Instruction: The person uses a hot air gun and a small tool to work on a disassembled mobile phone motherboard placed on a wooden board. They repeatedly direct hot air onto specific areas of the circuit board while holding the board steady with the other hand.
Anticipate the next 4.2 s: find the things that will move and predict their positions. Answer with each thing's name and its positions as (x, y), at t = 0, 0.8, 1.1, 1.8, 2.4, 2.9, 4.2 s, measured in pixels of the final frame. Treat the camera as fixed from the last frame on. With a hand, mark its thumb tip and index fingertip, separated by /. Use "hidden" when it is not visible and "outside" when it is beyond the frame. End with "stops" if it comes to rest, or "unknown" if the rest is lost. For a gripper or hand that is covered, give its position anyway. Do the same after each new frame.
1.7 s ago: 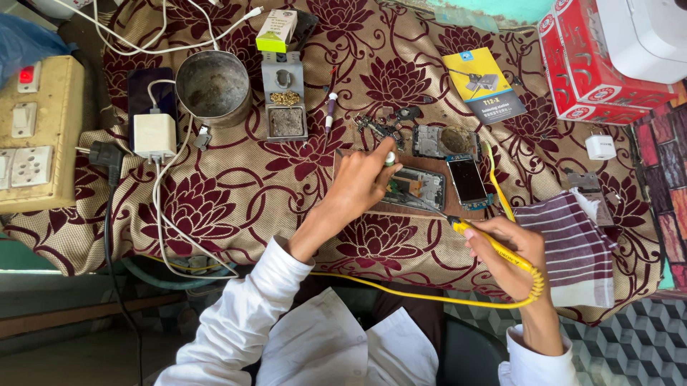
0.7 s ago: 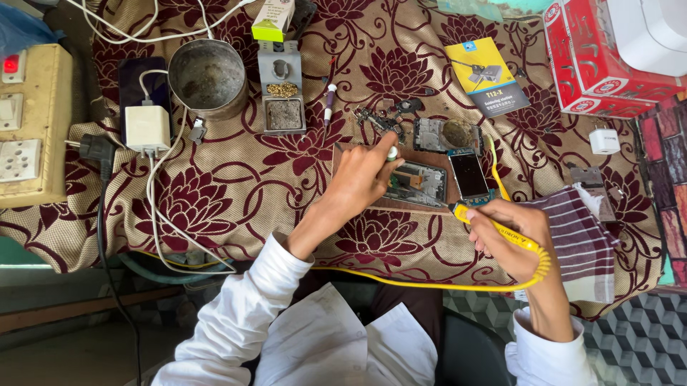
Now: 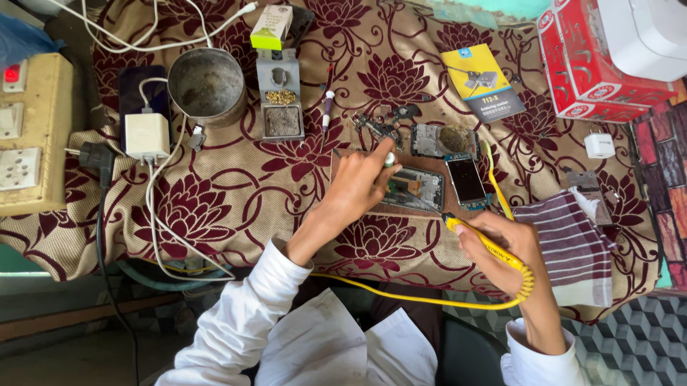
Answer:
yellow soldering iron: (468, 232) (475, 227) (477, 223) (477, 222) (479, 218) (475, 220) (474, 237)
right hand: (460, 234)/(463, 239) (468, 232)/(464, 230) (474, 217)/(476, 234) (470, 225)/(466, 223) (479, 209)/(475, 226) (467, 218)/(469, 229) (470, 236)/(473, 223)

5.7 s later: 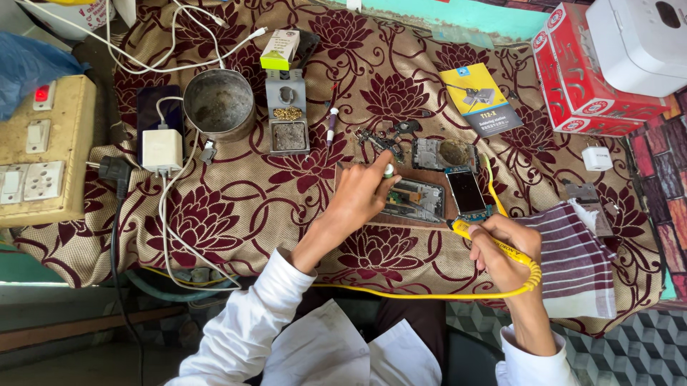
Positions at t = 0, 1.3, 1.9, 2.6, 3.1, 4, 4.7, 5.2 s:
yellow soldering iron: (474, 234) (476, 223) (464, 220) (466, 240) (468, 235) (471, 230) (470, 221) (479, 210)
right hand: (474, 231)/(472, 242) (484, 213)/(475, 229) (462, 211)/(460, 225) (467, 233)/(465, 242) (468, 231)/(466, 242) (473, 226)/(469, 236) (464, 222)/(466, 228) (478, 203)/(476, 216)

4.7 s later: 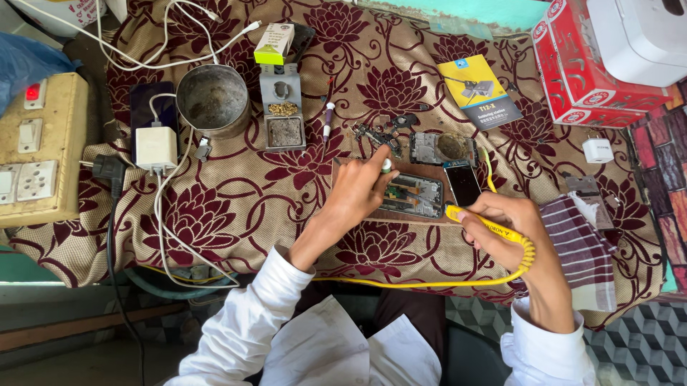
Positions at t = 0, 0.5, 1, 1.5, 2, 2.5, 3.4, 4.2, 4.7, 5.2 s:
yellow soldering iron: (470, 219) (479, 207) (465, 230) (453, 236) (450, 236) (449, 239) (454, 220) (420, 258) (428, 258) (440, 250)
right hand: (464, 219)/(466, 226) (478, 200)/(476, 214) (465, 223)/(468, 238) (451, 231)/(459, 238) (448, 231)/(454, 238) (448, 235)/(454, 243) (452, 211)/(465, 228) (416, 260)/(418, 254) (425, 259)/(431, 263) (441, 249)/(444, 259)

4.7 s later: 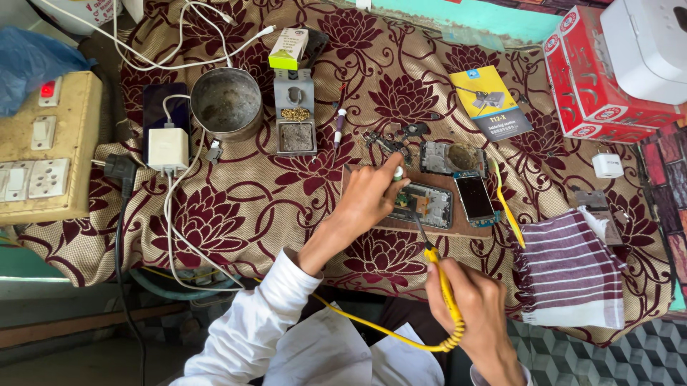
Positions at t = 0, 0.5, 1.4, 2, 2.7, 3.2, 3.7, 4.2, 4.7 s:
yellow soldering iron: (437, 267) (449, 260) (471, 239) (473, 254) (464, 254) (451, 260) (443, 259) (452, 225) (457, 222)
right hand: (434, 269)/(440, 273) (450, 258)/(453, 269) (472, 232)/(477, 241) (475, 250)/(477, 253) (466, 250)/(471, 256) (446, 263)/(449, 265) (441, 259)/(449, 270) (445, 222)/(462, 233) (448, 219)/(465, 225)

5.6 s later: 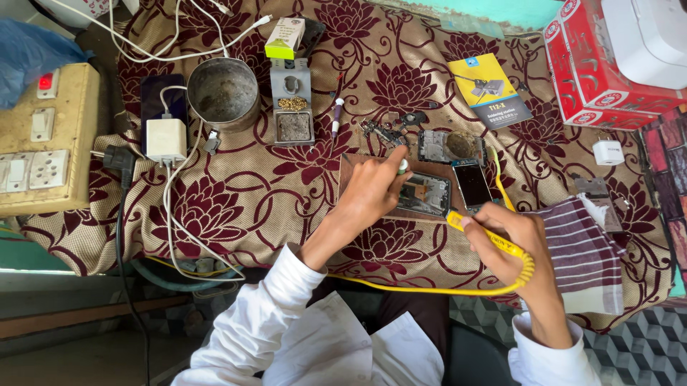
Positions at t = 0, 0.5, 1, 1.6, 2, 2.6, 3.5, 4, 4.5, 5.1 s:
yellow soldering iron: (468, 227) (473, 237) (479, 220) (484, 210) (491, 208) (463, 201) (478, 220) (459, 241) (457, 255) (448, 251)
right hand: (468, 222)/(477, 234) (475, 230)/(477, 232) (476, 221)/(477, 214) (478, 220)/(487, 200) (490, 206)/(492, 203) (459, 195)/(467, 197) (478, 215)/(485, 215) (454, 240)/(463, 233) (458, 249)/(460, 247) (449, 246)/(450, 251)

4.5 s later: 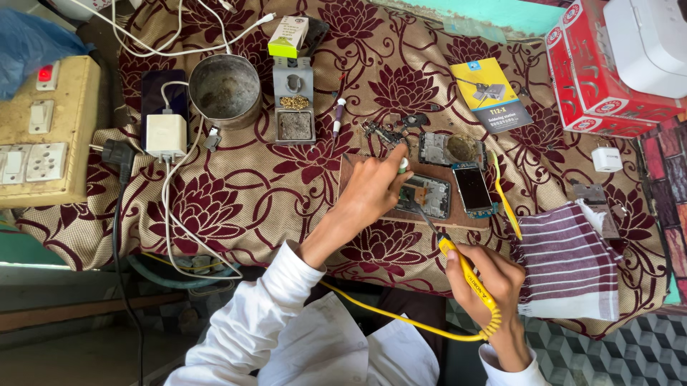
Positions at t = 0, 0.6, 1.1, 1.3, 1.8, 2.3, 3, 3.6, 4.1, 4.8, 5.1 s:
yellow soldering iron: (454, 256) (445, 253) (435, 252) (435, 251) (436, 251) (433, 251) (426, 241) (415, 242) (428, 255) (480, 230) (481, 228)
right hand: (455, 251)/(457, 249) (446, 247)/(447, 252) (433, 248)/(437, 256) (433, 250)/(440, 256) (433, 249)/(439, 255) (430, 250)/(435, 253) (419, 255)/(430, 231) (407, 257)/(410, 227) (428, 251)/(434, 265) (482, 222)/(476, 235) (478, 222)/(475, 230)

